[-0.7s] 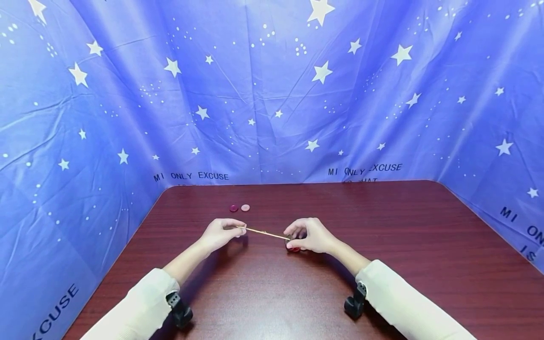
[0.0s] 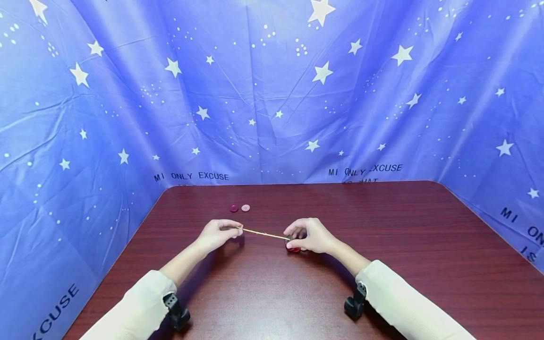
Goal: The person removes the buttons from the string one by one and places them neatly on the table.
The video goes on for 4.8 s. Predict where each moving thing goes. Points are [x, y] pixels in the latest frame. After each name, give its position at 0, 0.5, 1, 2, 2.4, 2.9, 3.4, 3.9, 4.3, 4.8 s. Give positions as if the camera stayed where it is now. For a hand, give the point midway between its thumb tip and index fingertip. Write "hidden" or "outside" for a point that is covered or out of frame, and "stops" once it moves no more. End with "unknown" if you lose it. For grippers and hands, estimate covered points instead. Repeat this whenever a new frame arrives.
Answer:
yellow string with threaded buttons: [270, 235] [270, 239] [271, 240] [271, 239] [271, 238] [271, 239] [271, 239] [270, 238] [275, 237] [281, 238]
pink button: [241, 229] [239, 230] [243, 214] [258, 205] stops
left hand: [245, 230] [243, 229] [246, 217] [261, 206] [263, 208] [258, 203] [251, 212] [258, 227] [272, 235] [280, 239]

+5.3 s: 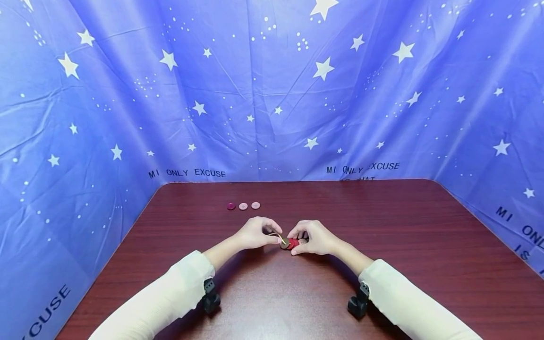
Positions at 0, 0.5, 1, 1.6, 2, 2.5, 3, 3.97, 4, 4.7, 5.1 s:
gray-brown button: [285, 244] [286, 243] [284, 241] [282, 237] [280, 235] [281, 235] [278, 236] [267, 235] [266, 235] [255, 233] [250, 232]
left hand: [284, 239] [291, 246] [289, 246] [287, 241] [286, 238] [287, 236] [281, 237] [271, 235] [270, 235] [259, 234] [254, 232]

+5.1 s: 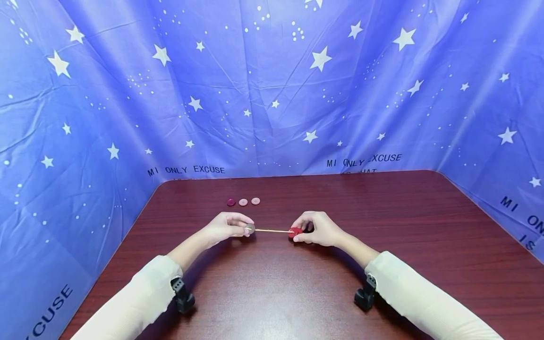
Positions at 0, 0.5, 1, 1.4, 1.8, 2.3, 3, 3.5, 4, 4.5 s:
yellow string with threaded buttons: [273, 230] [271, 230] [268, 226] [267, 225] [272, 241] [273, 241] stops
gray-brown button: [249, 229] [240, 226] [233, 218] [232, 214] [230, 213] [249, 205] [266, 200] [278, 205] [276, 206] [273, 200]
left hand: [254, 229] [244, 226] [236, 219] [235, 214] [233, 213] [251, 206] [268, 200] [272, 201] [281, 206] [278, 199]

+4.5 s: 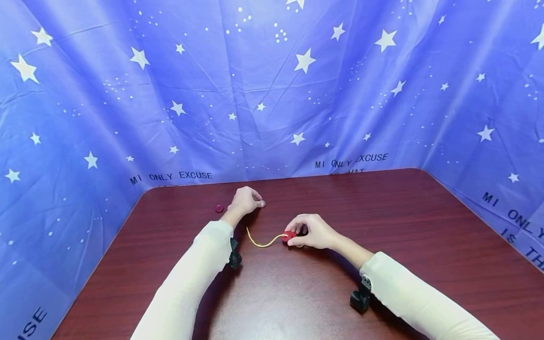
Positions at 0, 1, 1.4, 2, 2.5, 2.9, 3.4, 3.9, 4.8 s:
yellow string with threaded buttons: [266, 246] [263, 248] [262, 248] [266, 244] [267, 243] [267, 242] [280, 239] [278, 239] [273, 234]
red button: [287, 237] [282, 236] [280, 238] [279, 237] [279, 236] [279, 236] [280, 237] [277, 237] [264, 233]
left hand: [267, 203] [248, 210] [262, 229] [277, 237] [278, 237] [279, 235] [285, 238] [282, 237] [269, 232]

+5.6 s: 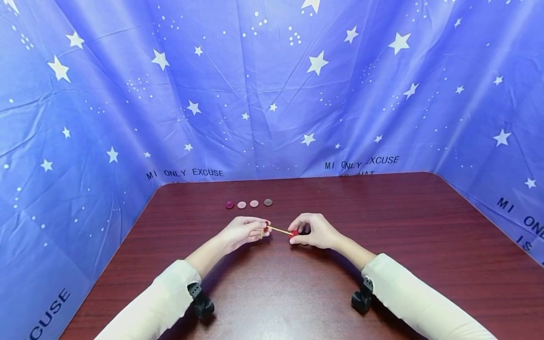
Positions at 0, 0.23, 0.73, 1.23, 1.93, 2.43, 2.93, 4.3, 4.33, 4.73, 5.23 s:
yellow string with threaded buttons: [280, 230] [279, 230] [276, 230] [275, 230] [272, 230] [269, 230] stops
red button: [267, 226] [265, 227] [262, 227] [259, 227] [253, 227] [246, 226] [241, 228] [233, 228] stops
left hand: [271, 225] [269, 227] [265, 226] [263, 227] [255, 225] [249, 226] [244, 227] [238, 230] [237, 230] [236, 230] [231, 227]

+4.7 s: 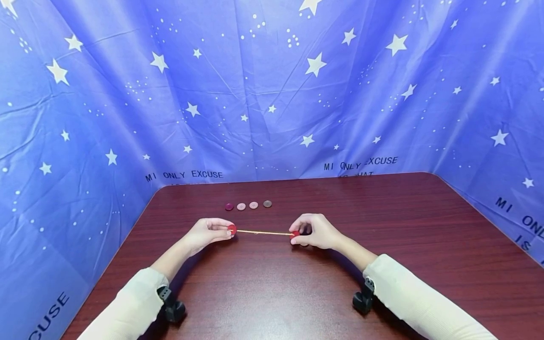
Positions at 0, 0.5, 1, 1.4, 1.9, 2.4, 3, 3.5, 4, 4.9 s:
red button: [232, 230] [229, 229] [225, 226] [226, 219] [226, 215] [226, 214] [226, 215] [226, 215] [226, 215] hidden
left hand: [235, 232] [230, 229] [228, 227] [226, 220] [225, 214] [226, 214] [225, 213] [220, 212] [225, 216] [245, 221]

